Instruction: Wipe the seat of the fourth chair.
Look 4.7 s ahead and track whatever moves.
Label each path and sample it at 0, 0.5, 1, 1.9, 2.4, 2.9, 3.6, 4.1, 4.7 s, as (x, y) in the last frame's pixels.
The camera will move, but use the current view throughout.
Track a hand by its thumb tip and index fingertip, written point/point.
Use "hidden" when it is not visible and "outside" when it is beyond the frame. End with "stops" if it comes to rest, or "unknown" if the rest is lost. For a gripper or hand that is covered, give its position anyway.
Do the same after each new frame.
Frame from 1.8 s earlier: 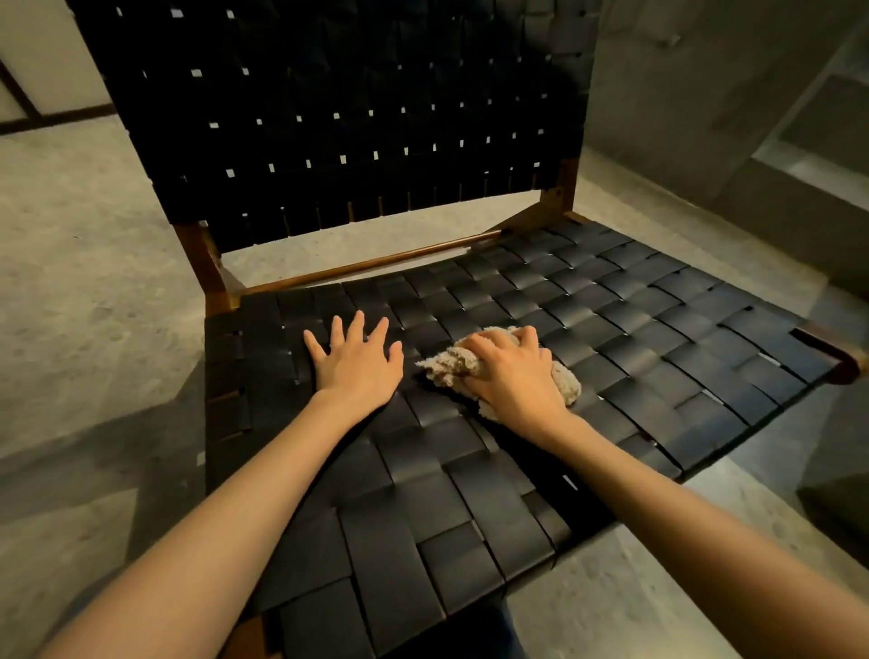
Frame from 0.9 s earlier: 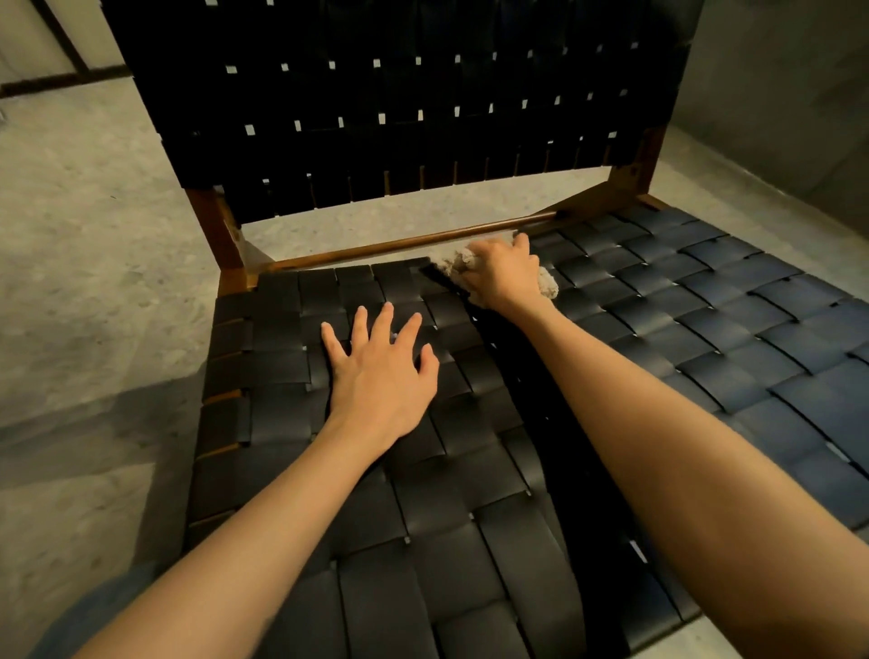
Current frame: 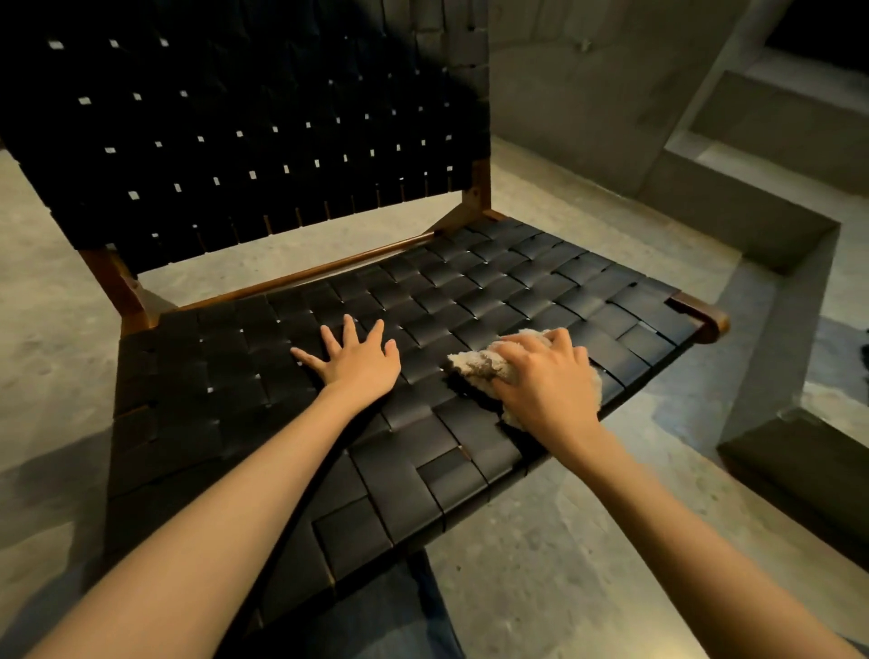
fluffy beige cleaning cloth: (516, 372) (443, 300) (419, 259) (571, 343) (556, 299) (465, 248) (542, 264) (634, 299) (609, 293)
left hand: (391, 341)/(376, 316) (395, 326)/(381, 301) (392, 328)/(380, 301) (454, 333)/(447, 306) (467, 312)/(457, 290) (466, 313)/(456, 287) (464, 313)/(455, 290) (462, 315)/(454, 299) (435, 349)/(431, 324)
right hand: (485, 374)/(483, 347) (418, 304)/(415, 284) (395, 255)/(402, 244) (549, 345)/(553, 321) (511, 309)/(511, 284) (432, 252)/(435, 237) (511, 266)/(516, 254) (598, 301)/(605, 284) (575, 293)/(579, 278)

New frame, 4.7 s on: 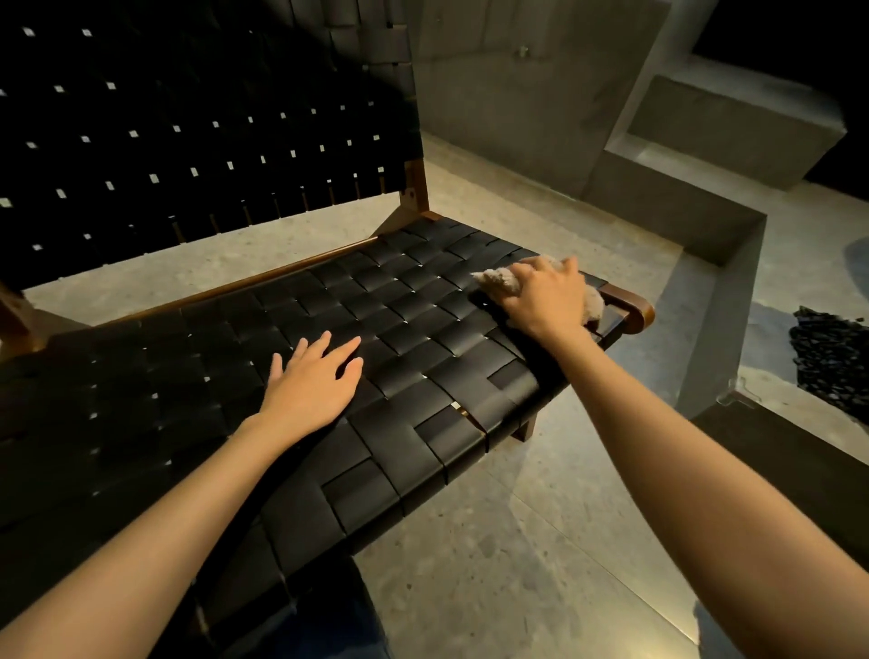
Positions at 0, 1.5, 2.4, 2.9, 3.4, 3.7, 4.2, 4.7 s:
fluffy beige cleaning cloth: (538, 288) (387, 289) (405, 236) (367, 266) (130, 330) (146, 337) (124, 368) (334, 330)
left hand: (357, 355)/(355, 330) (336, 324)/(324, 296) (333, 325)/(322, 295) (331, 327)/(322, 304) (92, 416)/(100, 376) (66, 422)/(62, 386) (59, 448)/(36, 405) (68, 449)/(32, 411)
right hand: (503, 290)/(508, 274) (353, 302)/(350, 290) (371, 239)/(385, 226) (345, 266)/(345, 267) (100, 327)/(91, 320) (119, 343)/(102, 321) (96, 376)/(83, 350) (313, 347)/(305, 309)

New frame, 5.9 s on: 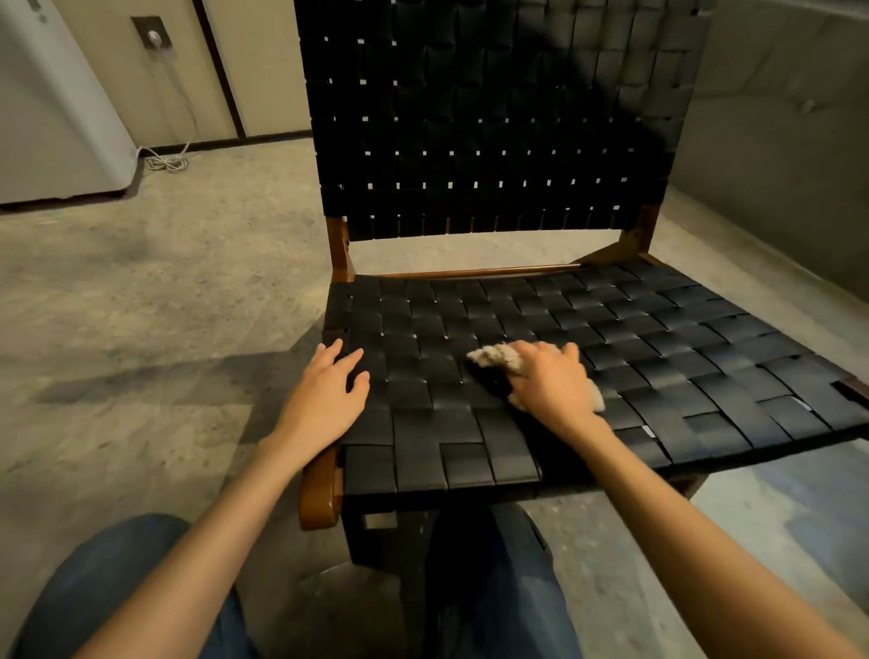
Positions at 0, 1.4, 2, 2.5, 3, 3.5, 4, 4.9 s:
fluffy beige cleaning cloth: (530, 374) (505, 406) (583, 382) (409, 435) (348, 494) (446, 503) (647, 456) outside
left hand: (365, 369)/(358, 341) (373, 388)/(381, 365) (375, 384)/(379, 360) (362, 384)/(379, 366) (356, 391)/(379, 374) (357, 389)/(379, 371) (492, 441)/(498, 398) (696, 465)/(697, 405)
right hand: (515, 371)/(511, 346) (498, 416)/(493, 389) (574, 384)/(576, 371) (383, 420)/(388, 399) (294, 512)/(297, 481) (407, 515)/(417, 465) (625, 434)/(640, 417) outside

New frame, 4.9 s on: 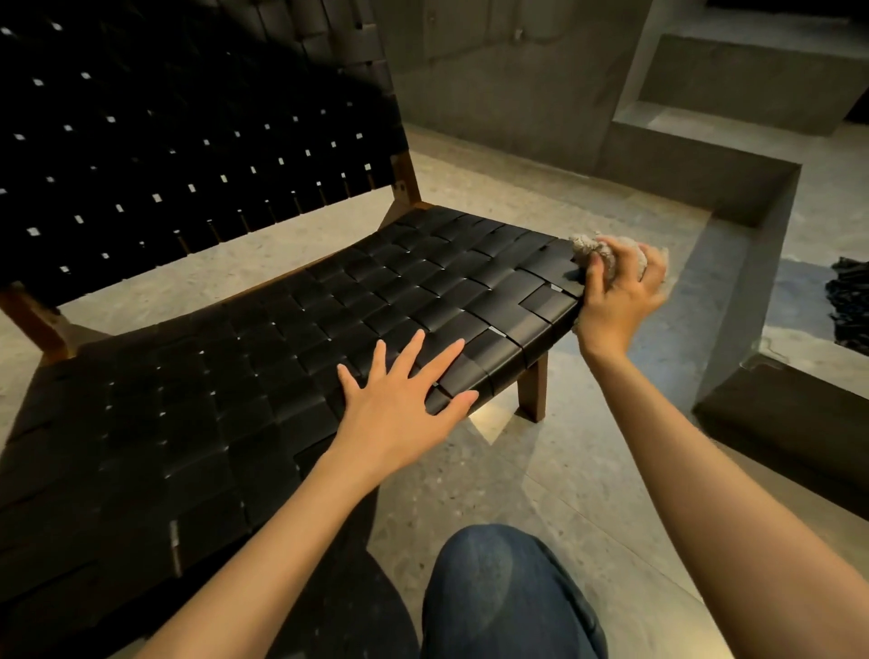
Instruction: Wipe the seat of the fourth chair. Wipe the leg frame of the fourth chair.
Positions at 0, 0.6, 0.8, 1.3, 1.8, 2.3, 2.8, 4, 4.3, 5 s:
fluffy beige cleaning cloth: (614, 264) (570, 389) (550, 436) (500, 515) (410, 566) outside outside (140, 619) (102, 595) (181, 643)
left hand: (472, 393)/(459, 333) (473, 397)/(461, 341) (464, 453)/(487, 420) (498, 533)/(491, 493) (416, 604)/(390, 540) outside/(262, 636) outside (114, 614)/(113, 581) (75, 593)/(87, 557) (176, 651)/(160, 614)
right hand: (593, 259)/(595, 245) (572, 361)/(592, 345) (570, 420)/(569, 397) (502, 488)/(511, 473) (421, 522)/(429, 514) (297, 652)/(287, 588) outside (128, 618)/(130, 590) (113, 599)/(87, 594) outside/(174, 639)

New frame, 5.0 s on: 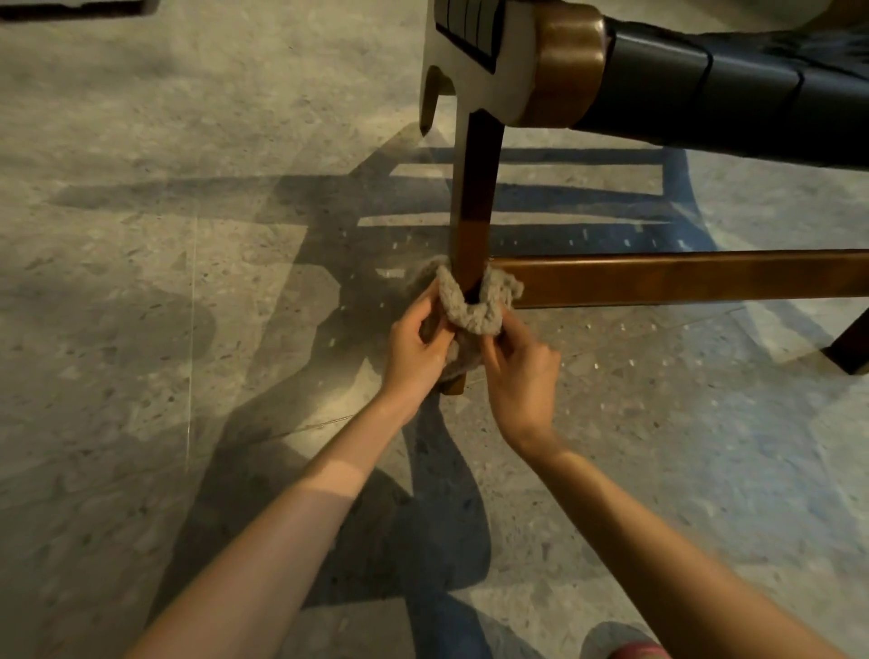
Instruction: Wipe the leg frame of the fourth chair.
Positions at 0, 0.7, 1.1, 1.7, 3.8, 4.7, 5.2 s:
fluffy beige cleaning cloth: (470, 312) (467, 335) (456, 353) (465, 347) (592, 267) outside (728, 265)
left hand: (457, 320)/(449, 284) (455, 320)/(449, 292) (452, 354)/(455, 336) (458, 336)/(443, 303) (575, 275)/(568, 250) (854, 273)/outside (695, 290)/(707, 243)
right hand: (480, 326)/(476, 299) (475, 329)/(489, 323) (460, 358)/(465, 344) (464, 349)/(478, 333) (606, 276)/(598, 257) outside (750, 260)/(734, 260)

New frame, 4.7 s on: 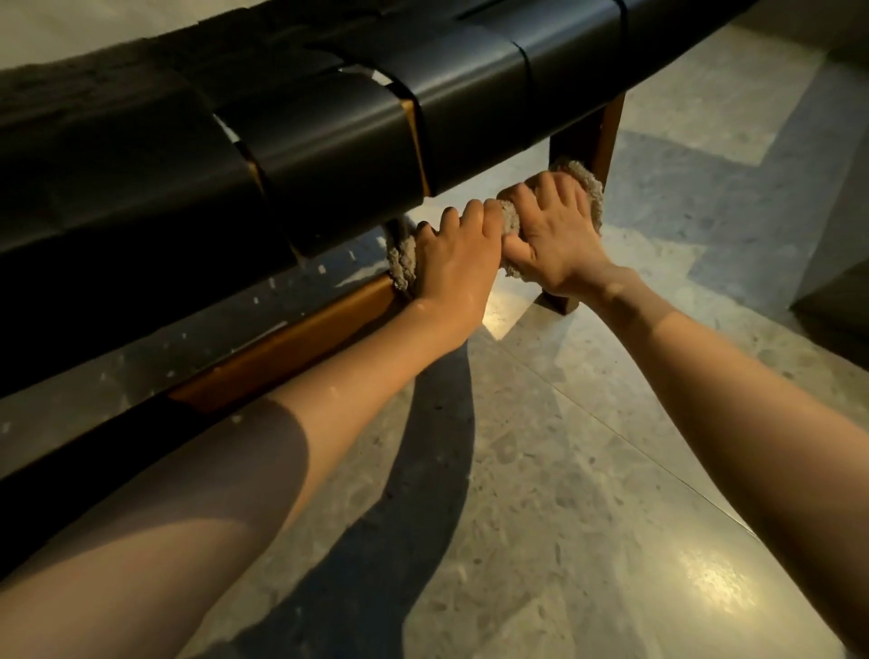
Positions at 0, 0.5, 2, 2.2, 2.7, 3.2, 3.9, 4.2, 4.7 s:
fluffy beige cleaning cloth: (497, 228) (321, 325) (120, 467) (133, 454) (362, 327) (490, 258) (281, 390) (163, 462) (209, 451)
left hand: (483, 248)/(483, 195) (308, 366)/(291, 306) (2, 485)/(72, 475) (27, 472)/(94, 467) (331, 340)/(292, 356) (468, 273)/(415, 290) (224, 429)/(181, 423) (88, 494)/(58, 491) (204, 457)/(154, 435)
right hand: (492, 222)/(512, 206) (308, 333)/(343, 304) (137, 424)/(263, 412) (168, 412)/(260, 395) (397, 287)/(449, 278) (512, 219)/(560, 212) (321, 348)/(383, 310) (214, 418)/(277, 377) (232, 438)/(249, 407)

